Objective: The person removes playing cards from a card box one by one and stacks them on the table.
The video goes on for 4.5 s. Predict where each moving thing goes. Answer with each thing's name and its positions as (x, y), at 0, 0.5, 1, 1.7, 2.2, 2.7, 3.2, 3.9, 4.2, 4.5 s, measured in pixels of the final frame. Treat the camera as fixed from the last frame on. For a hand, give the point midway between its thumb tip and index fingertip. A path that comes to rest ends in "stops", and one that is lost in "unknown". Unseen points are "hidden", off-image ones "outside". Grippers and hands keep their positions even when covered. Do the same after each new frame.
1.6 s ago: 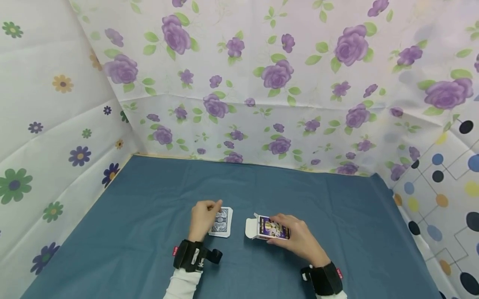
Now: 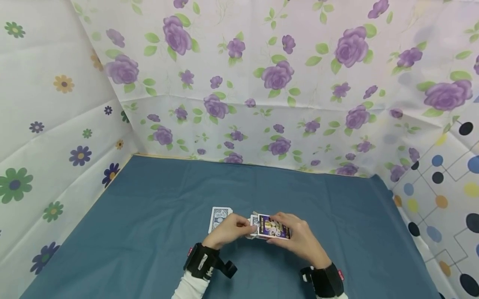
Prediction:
blue-backed playing card: (254, 223) (251, 223) (248, 220) (233, 218) (220, 215) stops
left hand: (252, 230) (244, 224) (234, 222) (221, 211) (211, 206) (207, 205) (210, 207) stops

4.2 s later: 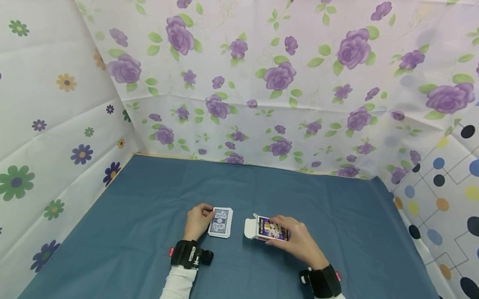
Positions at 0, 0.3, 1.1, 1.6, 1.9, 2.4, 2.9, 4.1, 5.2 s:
blue-backed playing card: hidden hidden hidden hidden hidden (250, 224) (246, 222) (215, 222) (217, 222)
left hand: (212, 209) (213, 208) (250, 221) (250, 230) (250, 230) (239, 223) (233, 215) (209, 205) (210, 203)

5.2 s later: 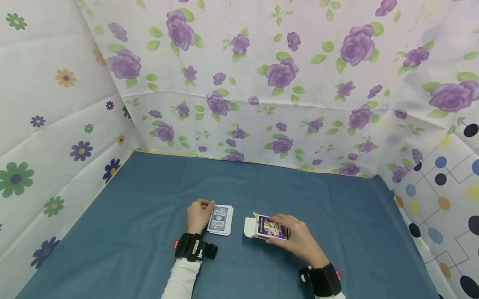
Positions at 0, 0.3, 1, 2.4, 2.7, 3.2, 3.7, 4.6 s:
blue-backed playing card: hidden hidden hidden (252, 223) (250, 221) (231, 220) (220, 220) (220, 222)
left hand: (211, 200) (232, 203) (253, 221) (241, 220) (235, 220) (219, 206) (213, 204) (212, 205)

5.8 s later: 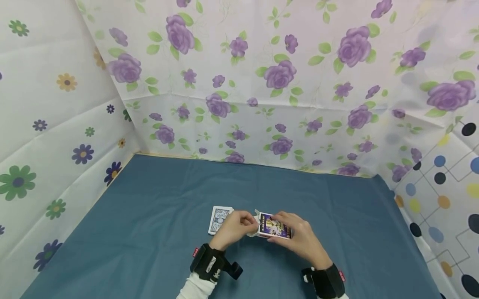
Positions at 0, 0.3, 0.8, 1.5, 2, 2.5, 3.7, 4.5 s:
blue-backed playing card: hidden hidden hidden (251, 221) (236, 212) (210, 222) (220, 223) (220, 223)
left hand: (255, 223) (254, 227) (255, 228) (240, 222) (223, 213) (210, 205) (210, 206) (230, 206)

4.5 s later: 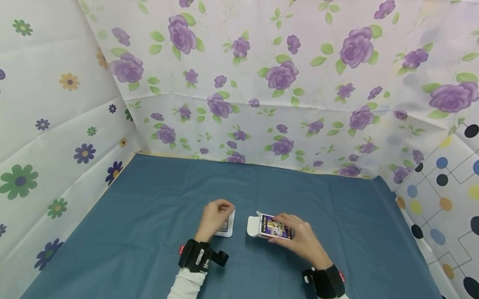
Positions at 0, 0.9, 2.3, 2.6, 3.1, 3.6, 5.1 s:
blue-backed playing card: hidden hidden (247, 221) (244, 219) (239, 212) (217, 220) (220, 221)
left hand: (231, 206) (255, 227) (232, 219) (231, 215) (226, 205) (214, 206) (251, 221)

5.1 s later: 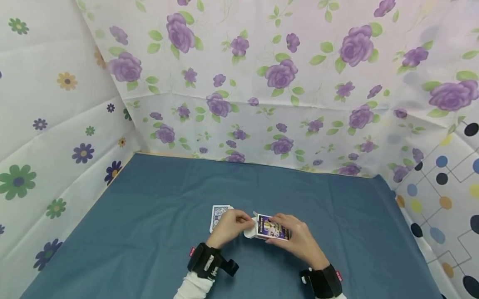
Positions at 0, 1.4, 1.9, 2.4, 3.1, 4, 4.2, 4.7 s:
blue-backed playing card: hidden (245, 215) (235, 218) (217, 217) stops
left hand: (250, 220) (234, 213) (225, 206) (212, 204) (210, 206) (243, 212) (252, 221) (254, 226)

